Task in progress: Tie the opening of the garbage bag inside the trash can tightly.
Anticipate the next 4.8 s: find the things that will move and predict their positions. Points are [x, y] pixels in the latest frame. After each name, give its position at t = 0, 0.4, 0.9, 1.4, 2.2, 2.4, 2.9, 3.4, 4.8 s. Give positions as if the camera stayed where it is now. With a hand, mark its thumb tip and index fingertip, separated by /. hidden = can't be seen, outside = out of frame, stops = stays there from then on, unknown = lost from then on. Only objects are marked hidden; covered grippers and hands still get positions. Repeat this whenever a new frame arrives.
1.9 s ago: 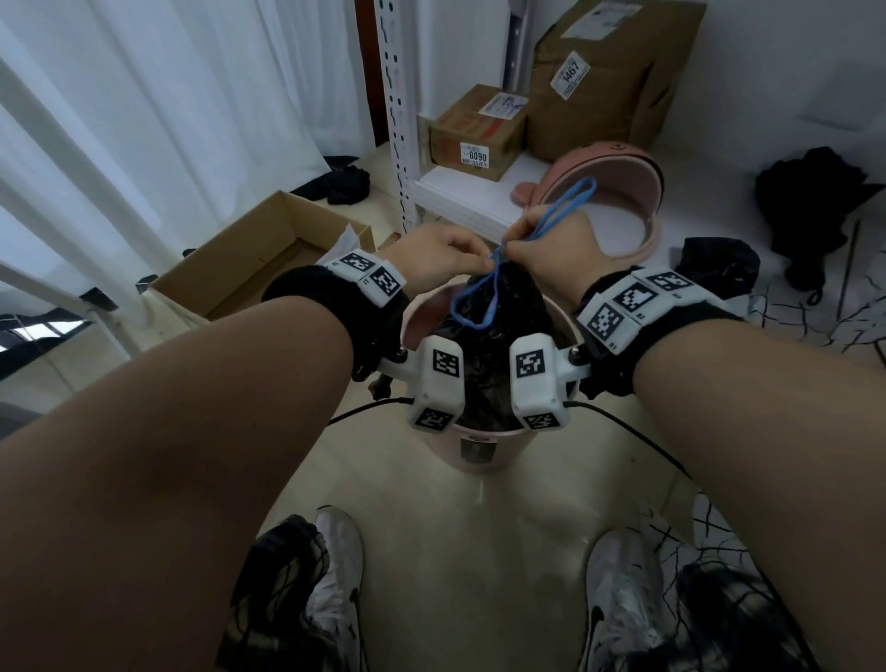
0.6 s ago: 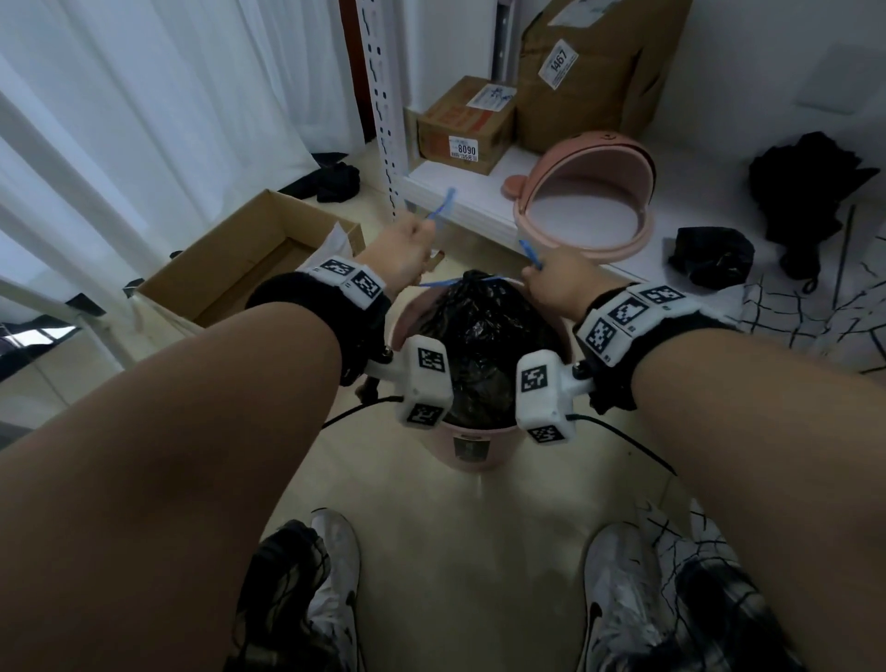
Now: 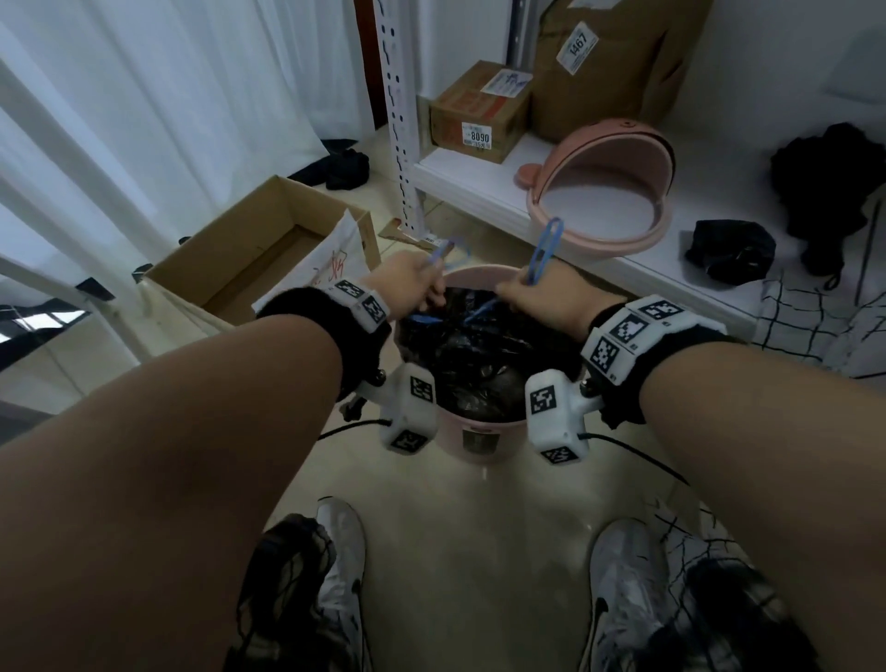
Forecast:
filled black garbage bag with blue drawstring: [478, 352] [470, 343] [483, 324] [480, 340] [486, 342] [486, 341] [499, 335] [486, 330] [497, 343]
left hand: [447, 260]/[442, 294] [429, 208]/[426, 239] [458, 134]/[466, 168] [476, 203]/[471, 196] [434, 228]/[433, 224] [469, 259]/[472, 245] [489, 248]/[491, 254] [468, 214]/[479, 221] [453, 266]/[447, 269]
right hand: [495, 287]/[516, 304] [472, 239]/[480, 266] [443, 240]/[461, 273] [472, 211]/[485, 271] [498, 221]/[487, 253] [498, 243]/[491, 250] [498, 242]/[489, 224] [497, 218]/[498, 218] [561, 271]/[579, 286]

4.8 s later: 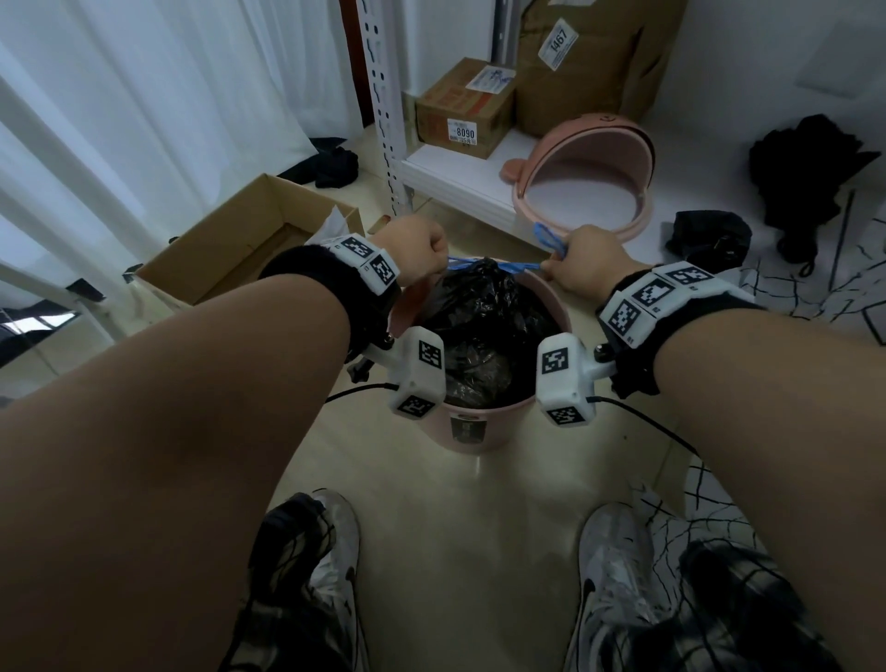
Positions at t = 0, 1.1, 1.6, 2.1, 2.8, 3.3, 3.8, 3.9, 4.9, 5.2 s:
filled black garbage bag with blue drawstring: [483, 333] [470, 323] [482, 325] [482, 327] [478, 336] [483, 339] [477, 335] [476, 336] [482, 322] [483, 298]
pink trash can: [476, 391] [476, 391] [476, 391] [476, 391] [476, 391] [476, 391] [476, 391] [476, 391] [477, 362] [484, 353]
left hand: [438, 258]/[432, 260] [456, 199]/[447, 216] [481, 255]/[491, 245] [491, 233]/[483, 250] [451, 255]/[446, 256] [452, 263]/[450, 272] [455, 269]/[443, 240] [441, 275]/[415, 242] [402, 331]/[394, 316] [414, 308]/[407, 301]
right hand: [543, 262]/[561, 275] [466, 211]/[475, 249] [473, 241]/[473, 234] [506, 221]/[497, 215] [518, 267]/[528, 268] [518, 271]/[534, 276] [521, 264]/[525, 247] [498, 251]/[504, 211] [534, 242]/[505, 220] [523, 213]/[491, 177]

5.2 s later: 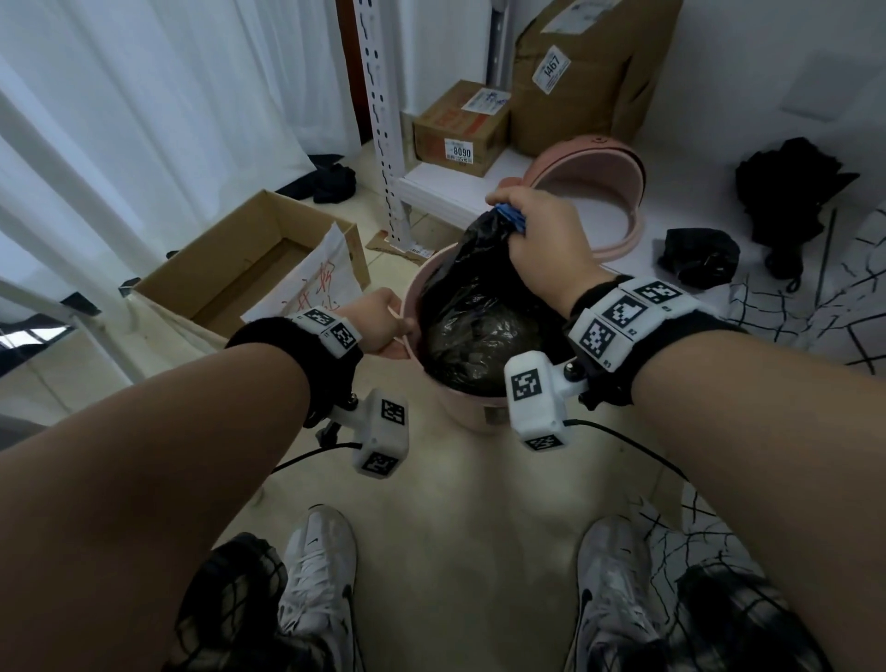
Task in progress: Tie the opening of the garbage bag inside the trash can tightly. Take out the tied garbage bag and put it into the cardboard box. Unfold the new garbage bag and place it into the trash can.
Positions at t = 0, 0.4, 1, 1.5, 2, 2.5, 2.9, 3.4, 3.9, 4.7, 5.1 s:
filled black garbage bag with blue drawstring: [482, 313] [481, 305] [445, 257] [238, 108] [225, 153] [285, 233] [284, 223] [248, 219] stops
empty black garbage bag: [699, 256] [699, 256] [699, 256] [699, 256] [699, 256] [699, 256] [699, 256] [699, 256] [692, 252] [537, 226] [478, 206]
pink trash can: [482, 367] [472, 387] [474, 376] stops
left hand: [413, 323]/[406, 316] [397, 333]/[391, 326] [447, 147]/[433, 60] outside [63, 39]/[78, 42] [267, 181]/[244, 202] [286, 160]/[266, 162] [470, 205]/[456, 191] [586, 239]/[584, 227] [556, 232]/[527, 177] [505, 157]/[467, 121]
right hand: [521, 232]/[489, 197] [532, 203]/[510, 164] [454, 114]/[409, 87] [231, 7]/outside [277, 130]/[267, 73] [327, 229]/[304, 192] [358, 208]/[346, 160] [565, 284]/[550, 251] [644, 261]/[654, 236] [594, 220]/[579, 203] [503, 127]/[531, 141]

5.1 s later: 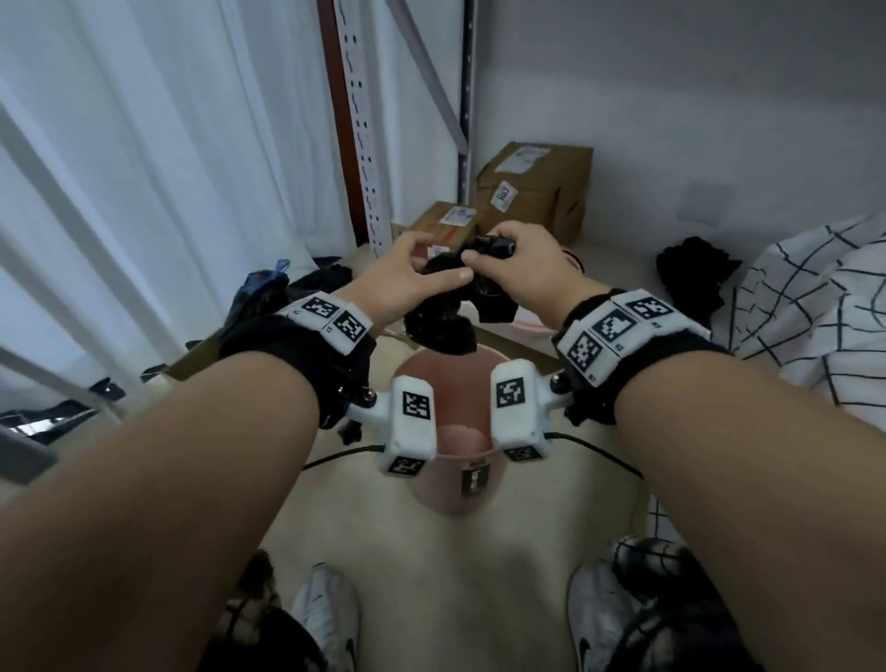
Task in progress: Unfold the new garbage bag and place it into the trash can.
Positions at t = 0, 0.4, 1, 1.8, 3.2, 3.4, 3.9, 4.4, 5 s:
empty black garbage bag: [454, 295] [459, 302] [451, 294] [437, 265] [467, 280] [451, 293] [448, 270] [464, 304] [457, 286]
left hand: [465, 268]/[441, 246] [386, 266]/[391, 271] [415, 290]/[423, 281] [403, 232]/[404, 226] [435, 237]/[434, 261] [400, 247]/[405, 277] [380, 239]/[397, 232] [396, 242]/[395, 267] [349, 263]/[361, 268]
right hand: [463, 252]/[479, 260] [485, 298]/[488, 275] [471, 254]/[469, 241] [446, 274]/[478, 255] [477, 200]/[472, 196] [495, 212]/[487, 216] [467, 260]/[496, 231] [531, 254]/[535, 214] [540, 240]/[548, 224]

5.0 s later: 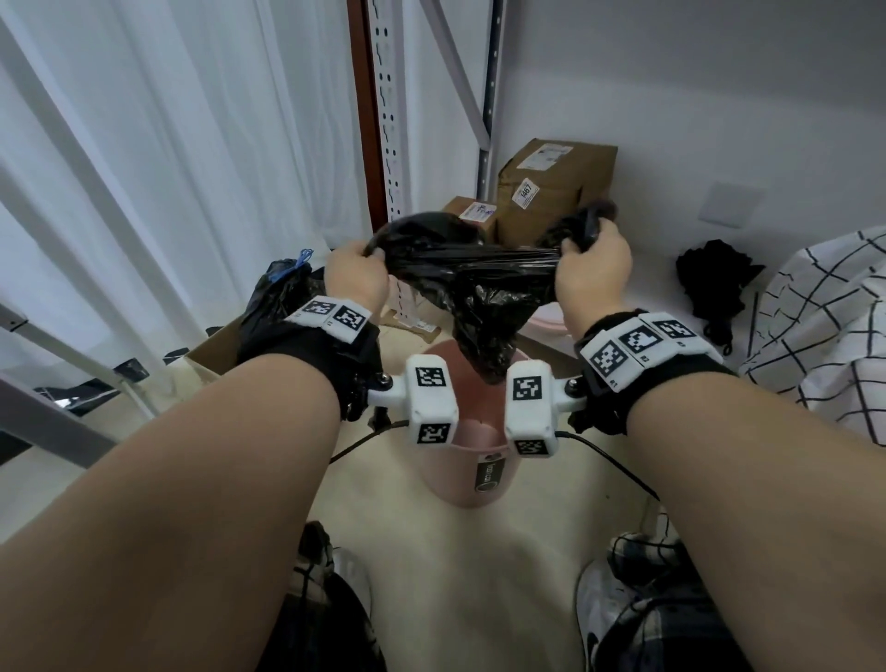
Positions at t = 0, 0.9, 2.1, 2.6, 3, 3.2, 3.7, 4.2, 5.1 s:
empty black garbage bag: [478, 281] [470, 290] [459, 279] [468, 314] [447, 315] [430, 322] [450, 331] [460, 351] [455, 327]
left hand: [378, 254]/[388, 260] [409, 276]/[383, 225] [432, 241]/[364, 218] [362, 263]/[357, 224] [301, 193]/[320, 217] [418, 209]/[431, 210] [374, 242]/[378, 248] [464, 289]/[461, 231] [382, 251]/[385, 249]
right hand: [569, 238]/[577, 222] [478, 249]/[584, 200] [509, 226]/[507, 198] [581, 261]/[544, 242] [513, 306]/[520, 302] [470, 274]/[489, 198] [529, 273]/[524, 276] [501, 262]/[497, 270] [557, 192]/[551, 208]

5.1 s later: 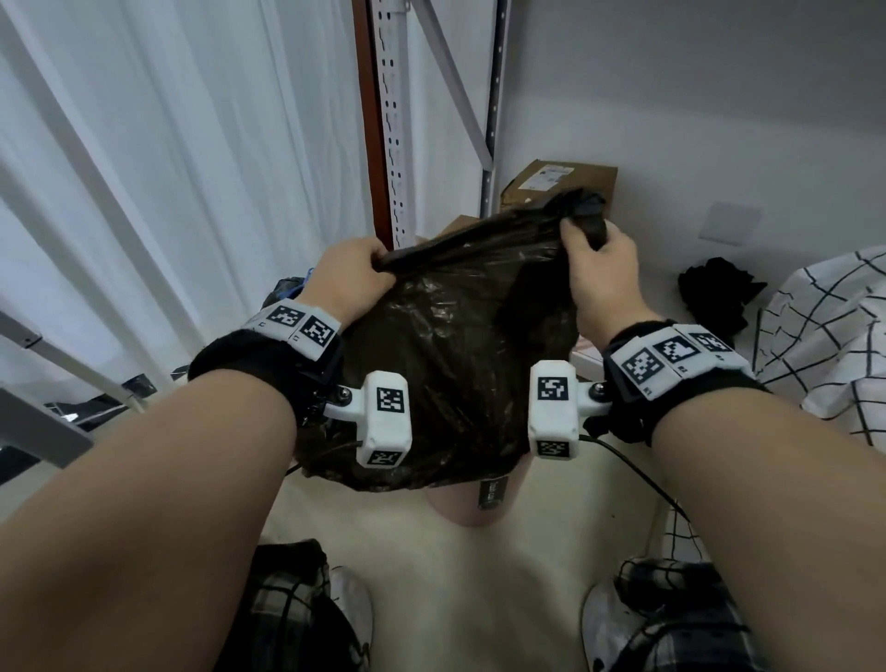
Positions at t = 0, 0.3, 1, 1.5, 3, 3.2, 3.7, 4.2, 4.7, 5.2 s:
empty black garbage bag: [457, 346] [469, 354] [476, 348] [488, 380] [490, 383] [478, 387] [462, 378] [467, 370] [466, 366] [487, 342]
left hand: [387, 273]/[389, 271] [392, 281]/[392, 278] [405, 197]/[406, 237] [450, 260]/[442, 243] [433, 279]/[416, 270] [434, 291]/[403, 291] [418, 324]/[417, 293] [409, 321]/[396, 313] [437, 284]/[431, 257] [472, 343]/[462, 278]
right hand: [556, 216]/[550, 232] [567, 241]/[571, 249] [503, 286]/[500, 268] [556, 270]/[584, 216] [518, 318]/[529, 284] [538, 298]/[540, 303] [520, 324]/[505, 315] [516, 335]/[526, 329] [484, 335]/[488, 331] [484, 319]/[501, 312]

